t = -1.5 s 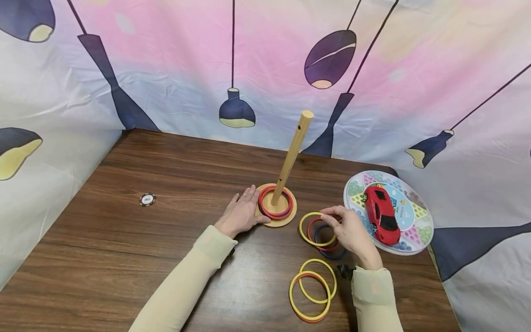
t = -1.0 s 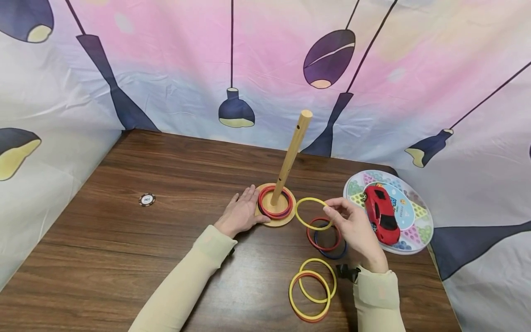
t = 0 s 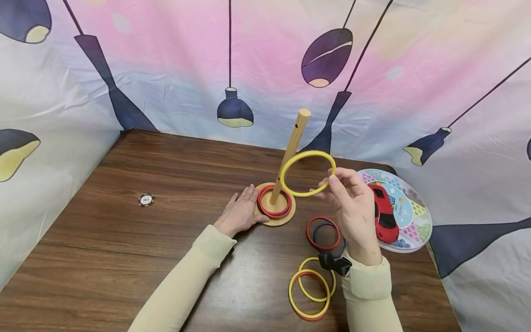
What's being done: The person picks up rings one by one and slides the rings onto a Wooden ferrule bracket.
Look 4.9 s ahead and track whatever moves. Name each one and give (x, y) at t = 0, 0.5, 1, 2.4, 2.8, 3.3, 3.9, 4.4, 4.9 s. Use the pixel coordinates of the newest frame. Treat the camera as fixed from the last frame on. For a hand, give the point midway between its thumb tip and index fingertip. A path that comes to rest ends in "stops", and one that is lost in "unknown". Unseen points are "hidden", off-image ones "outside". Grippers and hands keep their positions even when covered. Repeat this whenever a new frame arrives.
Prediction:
yellow plastic ring: (308, 173) (311, 140) (303, 139) (275, 201) stops
red plastic ring: (323, 233) (323, 233) (323, 233) (323, 233) (323, 233) (322, 233) (321, 236) (318, 235) (314, 221)
right hand: (323, 176) (326, 151) (314, 150) (283, 196) (292, 196) (307, 216) (316, 223) (316, 221) (316, 208)

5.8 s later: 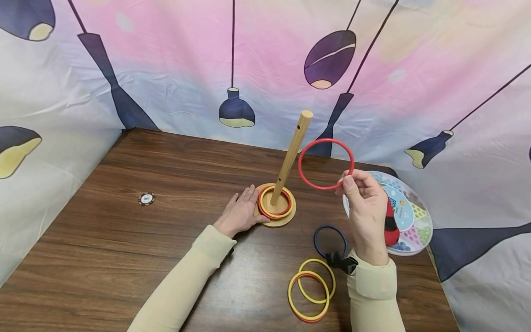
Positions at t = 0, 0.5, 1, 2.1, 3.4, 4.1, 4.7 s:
red plastic ring: (326, 164) (318, 135) (303, 141) (278, 199) stops
right hand: (338, 176) (328, 152) (312, 153) (287, 197) (288, 199) (316, 220) (325, 241)

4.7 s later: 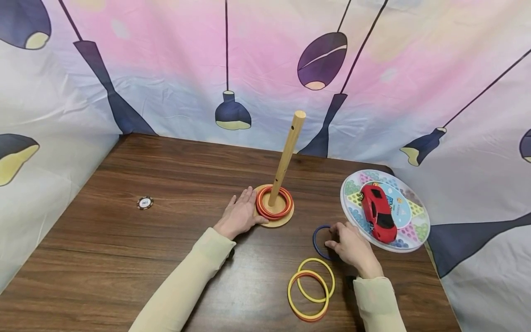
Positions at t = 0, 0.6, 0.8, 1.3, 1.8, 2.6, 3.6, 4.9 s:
blue plastic ring: (329, 243) (328, 247) (326, 249) (324, 245) (317, 217) (322, 167) (299, 140) (277, 199)
right hand: (323, 240) (330, 239) (330, 240) (329, 234) (327, 213) (332, 175) (310, 153) (285, 201)

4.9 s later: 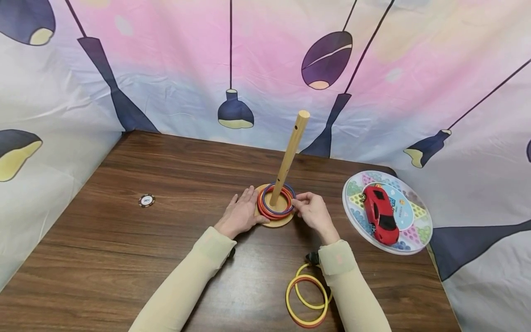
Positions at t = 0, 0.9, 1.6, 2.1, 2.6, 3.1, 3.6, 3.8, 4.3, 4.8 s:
yellow plastic ring: (307, 301) (307, 301) (307, 301) (309, 301) (310, 285) (310, 283) (304, 271) (304, 267) (303, 261) (301, 258)
red plastic ring: (307, 303) (307, 303) (307, 303) (307, 303) (307, 303) (304, 297) (299, 273) (298, 268) stops
yellow plastic ring: (314, 286) (314, 286) (314, 286) (315, 286) (313, 285) (313, 283) (304, 273) stops
right hand: (287, 201) (286, 201) (289, 255) (293, 267) (292, 260) (295, 264) (297, 253) (298, 250) (300, 245) (298, 242)

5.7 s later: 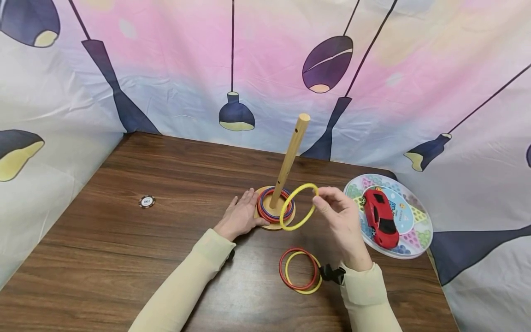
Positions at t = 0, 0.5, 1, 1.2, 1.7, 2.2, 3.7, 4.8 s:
yellow plastic ring: (299, 207) (303, 150) (303, 142) (298, 150) (280, 187) (278, 201) stops
right hand: (308, 196) (316, 163) (312, 158) (306, 164) (288, 188) (285, 199) (285, 254) (282, 249)

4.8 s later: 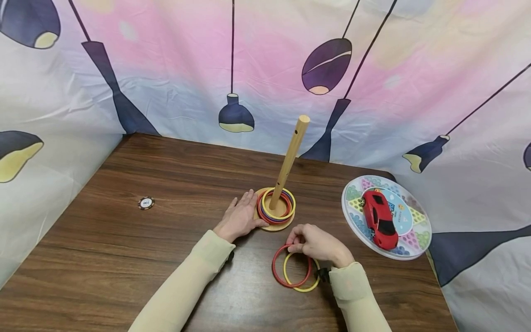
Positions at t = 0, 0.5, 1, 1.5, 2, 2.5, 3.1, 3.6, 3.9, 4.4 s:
red plastic ring: (291, 266) (282, 250) (279, 206) (307, 157) (318, 141) (318, 133) (306, 156) (287, 190) (282, 199) (281, 205)
right hand: (282, 250) (281, 235) (292, 201) (317, 169) (322, 159) (320, 153) (313, 168) (296, 192) (291, 198) (290, 204)

